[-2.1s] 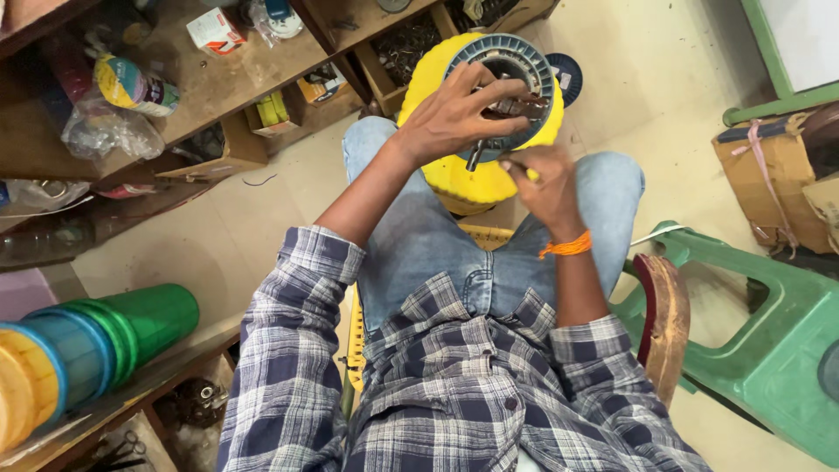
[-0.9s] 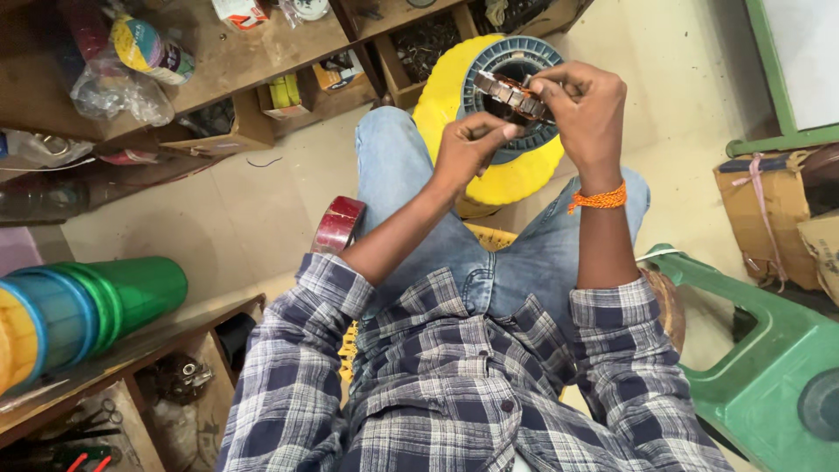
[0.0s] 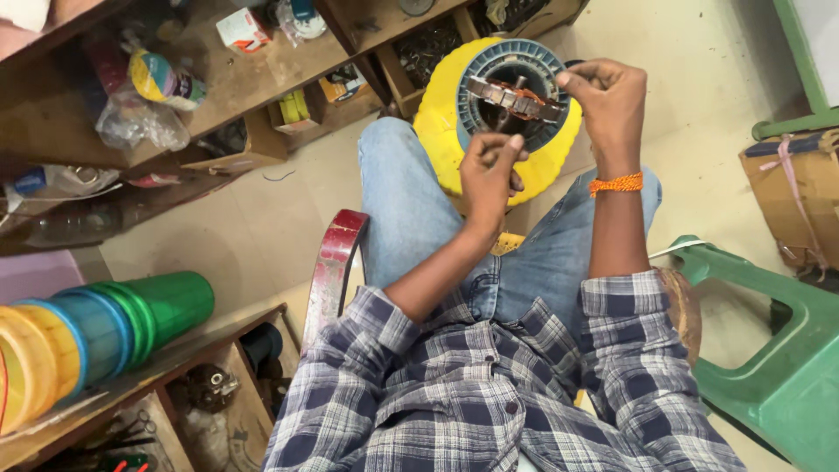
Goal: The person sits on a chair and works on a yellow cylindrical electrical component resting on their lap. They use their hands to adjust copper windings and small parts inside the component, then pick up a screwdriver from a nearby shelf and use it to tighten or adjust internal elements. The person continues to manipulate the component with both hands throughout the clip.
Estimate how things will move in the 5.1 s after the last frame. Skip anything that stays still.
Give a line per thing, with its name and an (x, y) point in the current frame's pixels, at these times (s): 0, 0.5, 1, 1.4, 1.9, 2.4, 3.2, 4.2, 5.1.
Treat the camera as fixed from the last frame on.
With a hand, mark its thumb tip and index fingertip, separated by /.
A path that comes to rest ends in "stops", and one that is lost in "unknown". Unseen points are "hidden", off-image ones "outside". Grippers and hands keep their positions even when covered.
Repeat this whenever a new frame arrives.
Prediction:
left hand: (521, 137)/(515, 137) (521, 131)/(546, 82) (515, 122)/(536, 93) (505, 143)/(519, 137) (511, 127)/(505, 127) (507, 114)/(507, 118) (527, 128)/(549, 75) (513, 137)/(509, 131) (518, 125)/(504, 114)
right hand: (559, 77)/(564, 75) (570, 129)/(572, 124) (521, 138)/(526, 134) (522, 154)/(527, 149) (531, 90)/(537, 88) (536, 70)/(538, 69) (538, 135)/(543, 129) (547, 134)/(547, 124) (557, 88)/(560, 89)

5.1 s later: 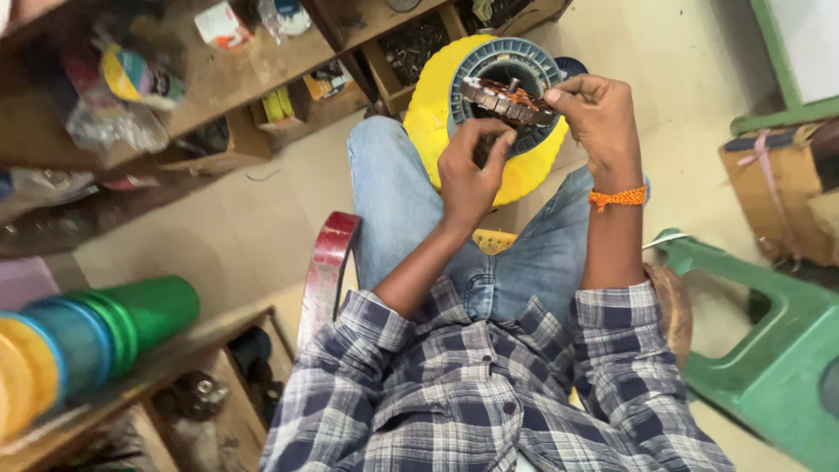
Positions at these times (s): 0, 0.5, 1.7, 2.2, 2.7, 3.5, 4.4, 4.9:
copper-wound fan stator with shaft: (506, 102) (520, 109) (513, 102) (513, 98) (503, 94) (530, 106) (524, 101) (511, 82)
left hand: (513, 132)/(499, 122) (519, 138)/(549, 70) (504, 148)/(517, 139) (500, 143)/(500, 136) (507, 122)/(501, 124) (528, 127)/(557, 67) (510, 131)/(530, 126) (494, 122)/(513, 117)
right hand: (550, 95)/(553, 96) (565, 133)/(566, 126) (528, 171)/(530, 169) (517, 167)/(516, 162) (532, 79)/(534, 77) (565, 107)/(569, 104) (511, 149)/(517, 150) (608, 62)/(610, 57)

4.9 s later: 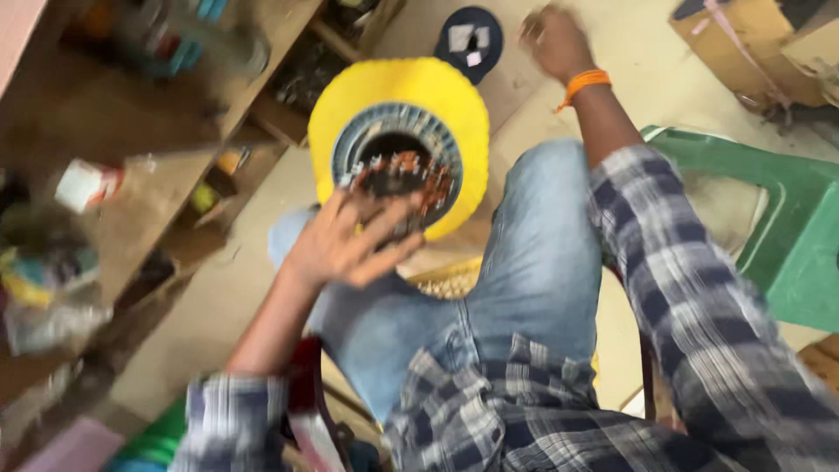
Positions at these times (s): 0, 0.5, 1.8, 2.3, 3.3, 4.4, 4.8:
copper-wound fan stator with shaft: (397, 191) (406, 183) (426, 176) (423, 208) (418, 184) (413, 189) (423, 181)
dark blue wire spool with white label: (469, 42) (474, 18) (529, 114) stops
left hand: (399, 236)/(414, 232) (404, 236)/(422, 232) (437, 227)/(446, 205) (436, 231)/(446, 217) (421, 229)/(411, 226) (440, 200)/(410, 198) (430, 201)/(381, 195)
right hand: (509, 47)/(509, 38) (488, 47)/(466, 18) (564, 101)/(554, 93) (459, 246)/(457, 220) (438, 156)/(438, 155) (453, 188)/(456, 178) (439, 157)/(445, 149)

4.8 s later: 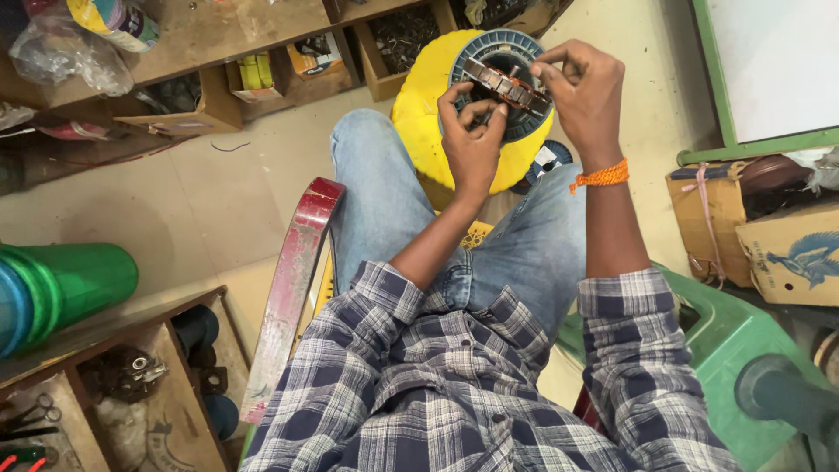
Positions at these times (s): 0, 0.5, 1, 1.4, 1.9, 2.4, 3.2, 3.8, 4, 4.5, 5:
copper-wound fan stator with shaft: (507, 88) (525, 96) (512, 100) (511, 101) (502, 96) (495, 89) (501, 89) (488, 103) (485, 139) (500, 164) (501, 164)
grey-blue ribbed plastic spool: (503, 83) (503, 83) (503, 83) (503, 83) (503, 83) (503, 83) (503, 83) (487, 99) (479, 135) (500, 140) (500, 140)
yellow plastic stool: (469, 113) (469, 113) (469, 113) (469, 113) (469, 113) (469, 113) (473, 116) (468, 124) (465, 146) (475, 153) (475, 153)
left hand: (502, 107)/(469, 84) (526, 115)/(538, 69) (514, 127)/(546, 54) (498, 119)/(526, 108) (481, 137)/(502, 131) (497, 116)/(494, 111) (428, 51)/(409, 45) (477, 40)/(471, 8) (459, 71)/(454, 57) (497, 194)/(526, 146) (495, 185)/(520, 137)
right hand: (538, 65)/(544, 64) (544, 87)/(547, 85) (524, 124)/(530, 123) (512, 128)/(516, 126) (519, 165)/(524, 162) (522, 76)/(527, 79) (533, 76)/(535, 79) (519, 86)/(521, 89) (514, 123)/(517, 121) (526, 135)/(528, 133) (535, 187)/(539, 186)

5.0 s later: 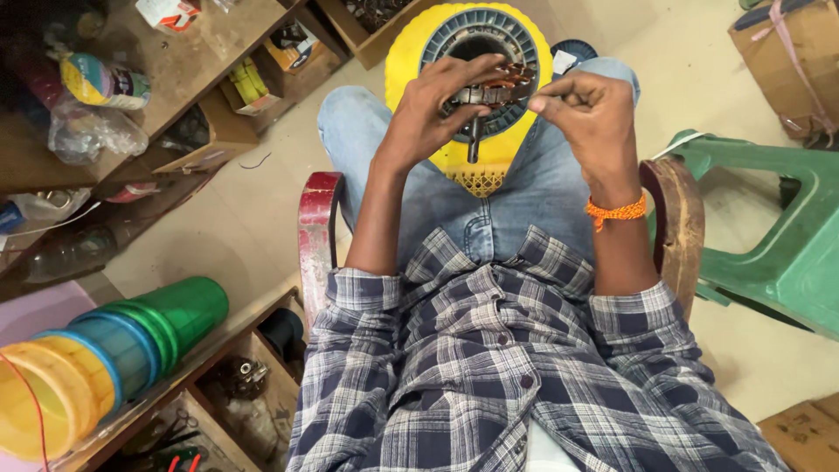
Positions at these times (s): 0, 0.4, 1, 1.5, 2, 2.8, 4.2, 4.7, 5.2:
copper-wound fan stator with shaft: (485, 90) (487, 81) (483, 83) (482, 74) (477, 70) (495, 80) (480, 74) stops
left hand: (487, 116)/(495, 52) (488, 107)/(501, 28) (482, 117)/(508, 88) (487, 139)/(502, 121) (487, 107)/(491, 102) (500, 102)/(513, 42) (492, 120)/(483, 120) (495, 99)/(491, 104) (497, 98)/(492, 103)
right hand: (534, 103)/(540, 100) (516, 114)/(515, 107) (497, 129)/(499, 120) (540, 143)/(542, 136) (503, 50)/(501, 44) (548, 67)/(551, 63) (532, 113)/(537, 106) (510, 39)/(513, 36) (537, 56)/(540, 53)

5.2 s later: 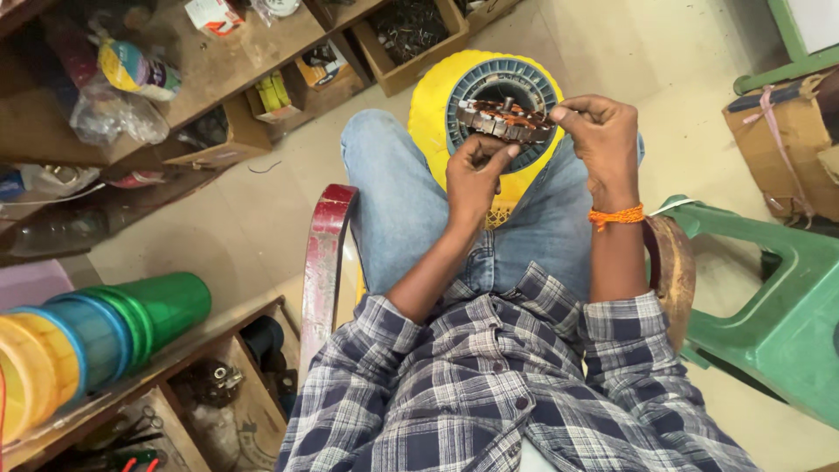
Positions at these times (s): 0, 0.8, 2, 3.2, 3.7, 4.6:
left hand: (512, 146)/(507, 149) (516, 154)/(525, 102) (498, 161)/(494, 161) (524, 151)/(528, 109) (515, 156)/(526, 104) (507, 174)/(516, 168)
right hand: (553, 114)/(555, 111) (539, 165)/(543, 157) (528, 142)/(535, 137) (549, 109)/(554, 105) (538, 161)/(541, 153) (534, 202)/(536, 196)

